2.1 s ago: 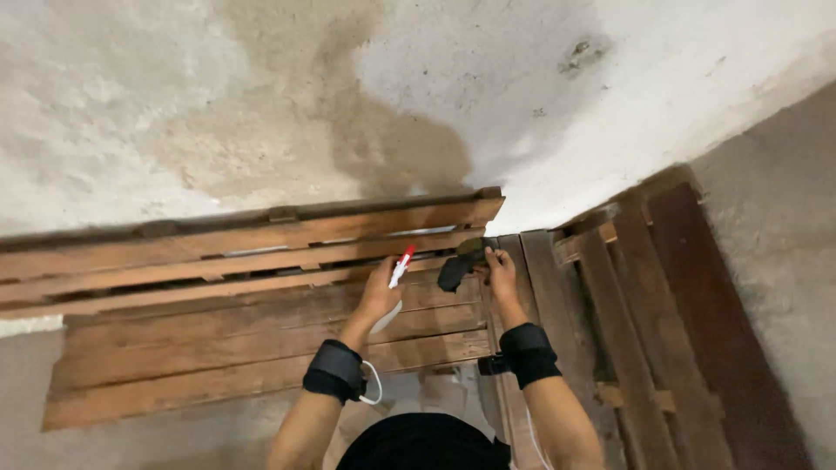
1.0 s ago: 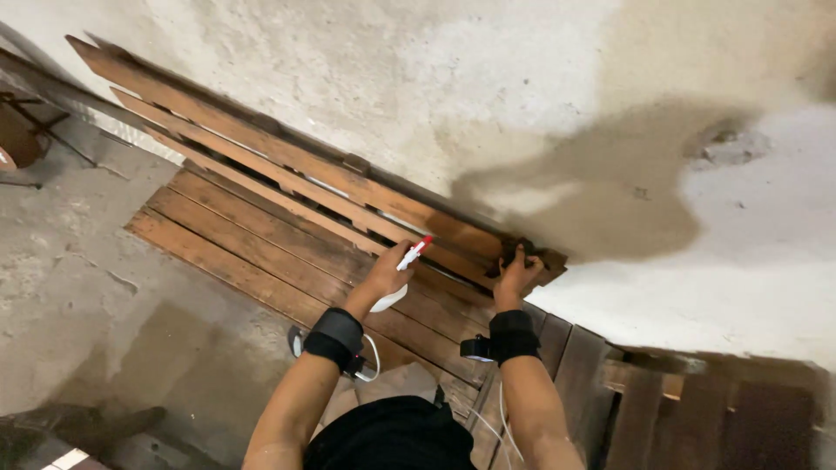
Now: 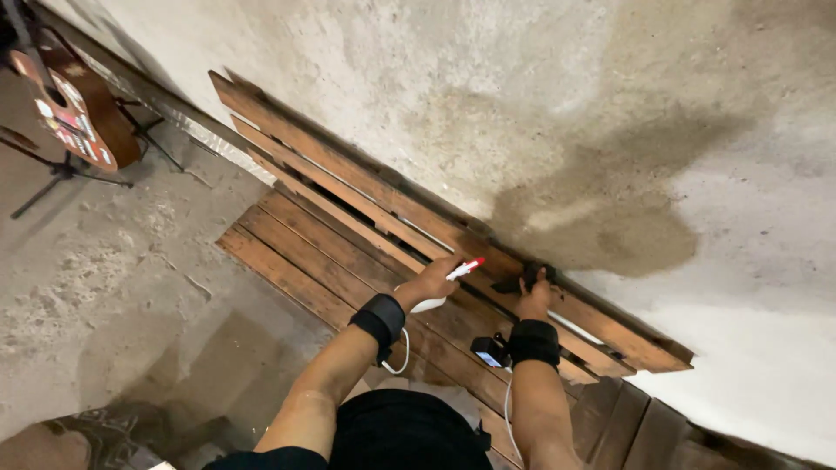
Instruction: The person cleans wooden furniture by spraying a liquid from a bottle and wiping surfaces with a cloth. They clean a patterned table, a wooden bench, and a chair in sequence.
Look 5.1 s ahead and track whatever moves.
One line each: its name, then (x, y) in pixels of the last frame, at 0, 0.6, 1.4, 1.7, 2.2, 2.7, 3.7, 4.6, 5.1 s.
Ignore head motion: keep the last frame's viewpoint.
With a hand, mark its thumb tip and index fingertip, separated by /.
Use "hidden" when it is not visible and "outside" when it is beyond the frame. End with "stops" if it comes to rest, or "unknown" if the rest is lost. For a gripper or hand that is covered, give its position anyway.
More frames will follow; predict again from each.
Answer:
white spray bottle with red nozzle: (439, 289) (433, 294) (385, 269) (335, 235) (283, 195) (290, 197) (195, 124) (204, 137) (164, 124)
dark olive green cloth: (528, 277) (527, 271) (511, 262) (422, 210) (406, 210) (397, 196) (324, 143) (314, 137) (306, 138)
left hand: (456, 285)/(471, 262) (454, 282)/(456, 264) (402, 250)/(399, 239) (346, 226)/(344, 210) (297, 197)/(301, 173) (302, 194)/(304, 170) (213, 125)/(219, 109) (218, 126)/(220, 117) (176, 120)/(184, 103)
right hand: (543, 268)/(540, 265) (540, 265)/(545, 270) (521, 253)/(523, 252) (435, 200)/(438, 205) (420, 194)/(419, 199) (418, 185)/(415, 191) (321, 122)/(338, 139) (313, 115)/(320, 138) (310, 117)/(327, 143)

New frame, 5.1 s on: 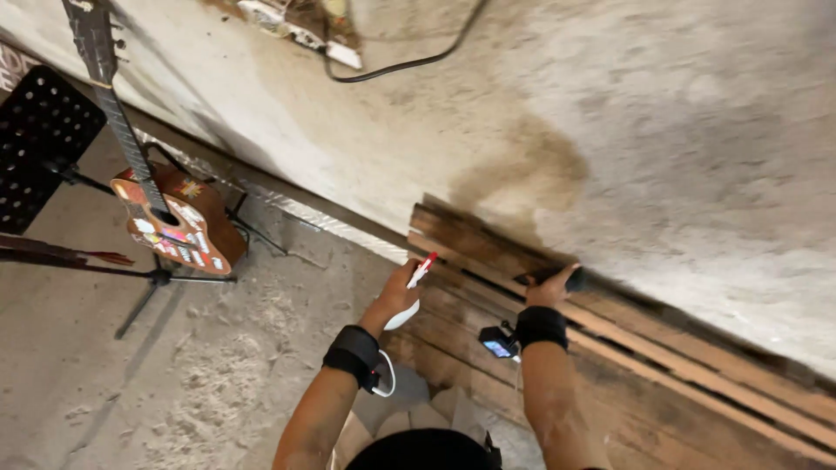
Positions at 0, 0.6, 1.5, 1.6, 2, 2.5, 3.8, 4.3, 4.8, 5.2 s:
white spray bottle with red nozzle: (408, 296) (291, 270) (424, 315) (446, 330) (511, 370) (525, 408) outside outside outside outside
dark olive green cloth: (556, 277) (380, 191) (598, 313) (612, 327) (669, 402) outside outside outside outside outside
left hand: (419, 289)/(423, 266) (301, 266)/(307, 249) (440, 307)/(448, 288) (463, 322)/(471, 306) (533, 365)/(552, 341) (551, 408)/(578, 399) outside outside outside outside
right hand: (578, 264)/(571, 274) (375, 196)/(410, 177) (630, 312)/(620, 305) (655, 332)/(632, 322) (684, 396)/(679, 395) outside outside outside outside outside

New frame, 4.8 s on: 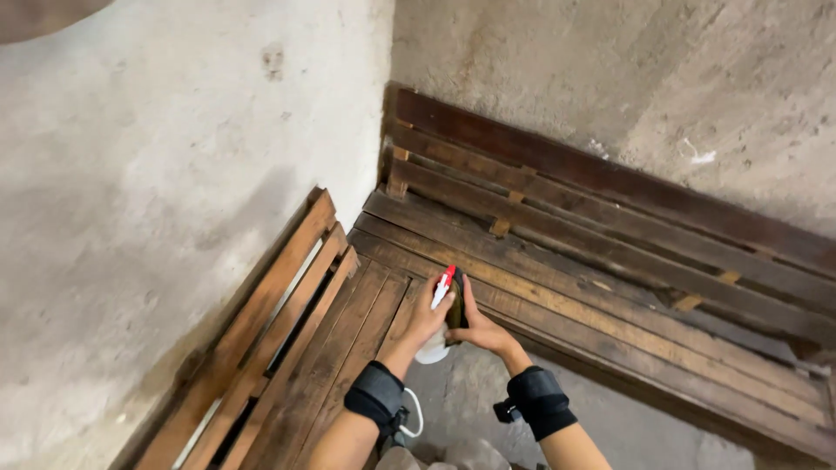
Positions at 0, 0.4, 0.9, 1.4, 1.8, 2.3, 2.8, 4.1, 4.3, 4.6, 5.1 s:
white spray bottle with red nozzle: (436, 324) (498, 280) (620, 269) (686, 264) (736, 246) (783, 250) outside outside outside outside outside
dark olive green cloth: (457, 300) (495, 248) (613, 243) (661, 243) (694, 222) (773, 248) outside outside outside outside outside
left hand: (451, 295)/(445, 277) (528, 304)/(509, 241) (601, 243)/(594, 229) (666, 245)/(665, 236) (688, 208)/(687, 207) (758, 247)/(765, 247) outside outside outside outside outside
right hand: (445, 327)/(465, 273) (486, 286)/(506, 242) (627, 267)/(635, 230) (693, 263)/(710, 226) (739, 241)/(736, 220) (791, 246)/(827, 227) outside outside outside outside outside

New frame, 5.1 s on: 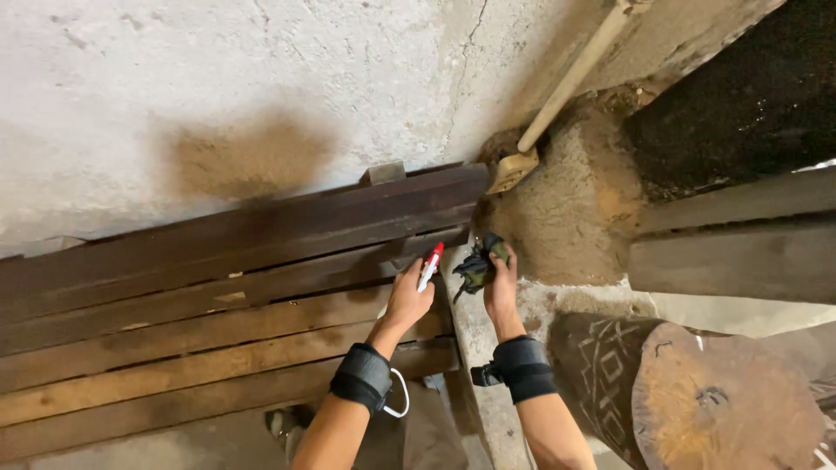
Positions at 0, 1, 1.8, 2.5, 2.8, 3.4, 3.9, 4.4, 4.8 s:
white spray bottle with red nozzle: (417, 290) (324, 293) (295, 314) (208, 364) (267, 361) (199, 380) (193, 358) (321, 333) (275, 340)
dark olive green cloth: (479, 264) (408, 232) (426, 231) (347, 258) (414, 264) (283, 261) (271, 264) (388, 236) (384, 238)
left hand: (426, 278)/(429, 265) (323, 289)/(333, 274) (299, 311)/(305, 291) (212, 350)/(215, 331) (272, 341)/(276, 321) (206, 370)/(206, 347) (197, 359)/(197, 335) (326, 319)/(330, 300) (279, 323)/(277, 303)
right hand: (494, 253)/(500, 238) (403, 233)/(429, 215) (411, 233)/(439, 228) (362, 249)/(361, 239) (422, 256)/(427, 250) (278, 270)/(291, 244) (282, 268)/(273, 245) (394, 245)/(393, 221) (380, 251)/(394, 223)

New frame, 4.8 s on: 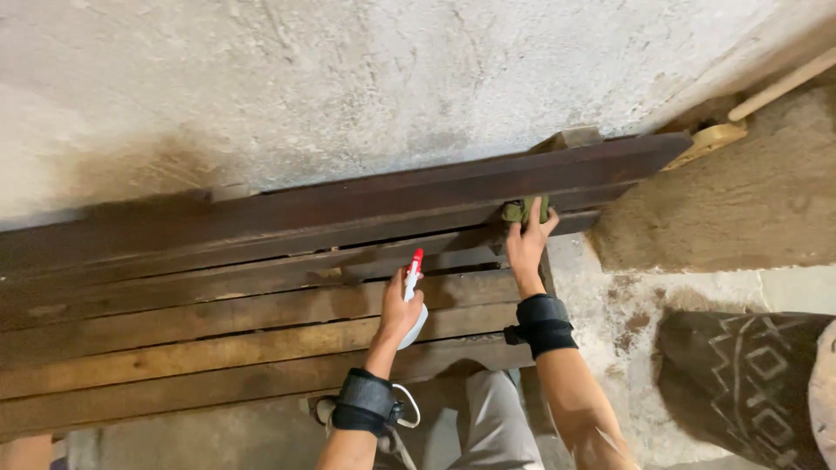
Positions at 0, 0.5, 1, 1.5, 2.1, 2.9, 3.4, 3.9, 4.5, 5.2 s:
white spray bottle with red nozzle: (411, 307) (293, 329) (324, 315) (369, 308) (277, 349) (343, 339) (254, 370) (130, 401) outside outside
dark olive green cloth: (525, 210) (416, 227) (433, 237) (490, 226) (284, 253) (463, 228) (397, 240) (205, 259) (12, 449) outside
left hand: (416, 290)/(414, 270) (299, 319)/(302, 300) (326, 309)/(332, 288) (369, 298)/(370, 285) (279, 342)/(277, 318) (342, 325)/(342, 308) (258, 357)/(249, 337) (134, 385)/(124, 361) outside outside
right hand: (519, 223)/(539, 195) (399, 234)/(409, 217) (434, 239)/(443, 230) (493, 228)/(518, 214) (282, 260)/(292, 234) (464, 239)/(470, 210) (377, 239)/(398, 231) (209, 263)/(221, 254) outside/(41, 423) outside

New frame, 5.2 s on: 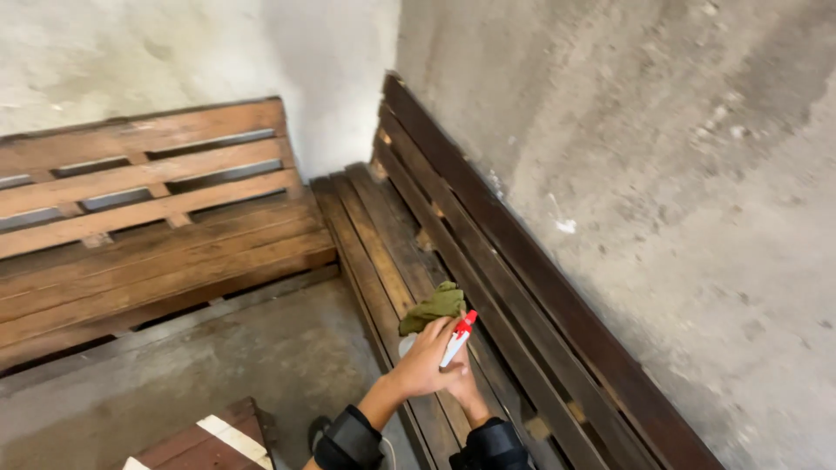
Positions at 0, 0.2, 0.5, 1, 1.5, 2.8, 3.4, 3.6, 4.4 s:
white spray bottle with red nozzle: (438, 347) (414, 307) (373, 262) (367, 243) (392, 183) (396, 147) (400, 147) (400, 148) (408, 158)
dark olive green cloth: (432, 309) (400, 276) (361, 232) (353, 208) (362, 164) (379, 132) (390, 113) (401, 128) (402, 132)
left hand: (463, 373)/(456, 320) (419, 326)/(414, 279) (349, 230)/(348, 221) (356, 209)/(351, 198) (365, 161)/(346, 141) (381, 135)/(373, 128) (393, 118)/(388, 109) (405, 136)/(404, 124) (408, 140)/(406, 128)
right hand: (426, 357)/(449, 316) (395, 312)/(424, 271) (364, 260)/(381, 224) (366, 237)/(368, 213) (393, 183)/(388, 158) (394, 146)/(399, 143) (400, 147)/(403, 143) (402, 146)/(405, 142) (409, 155)/(413, 151)

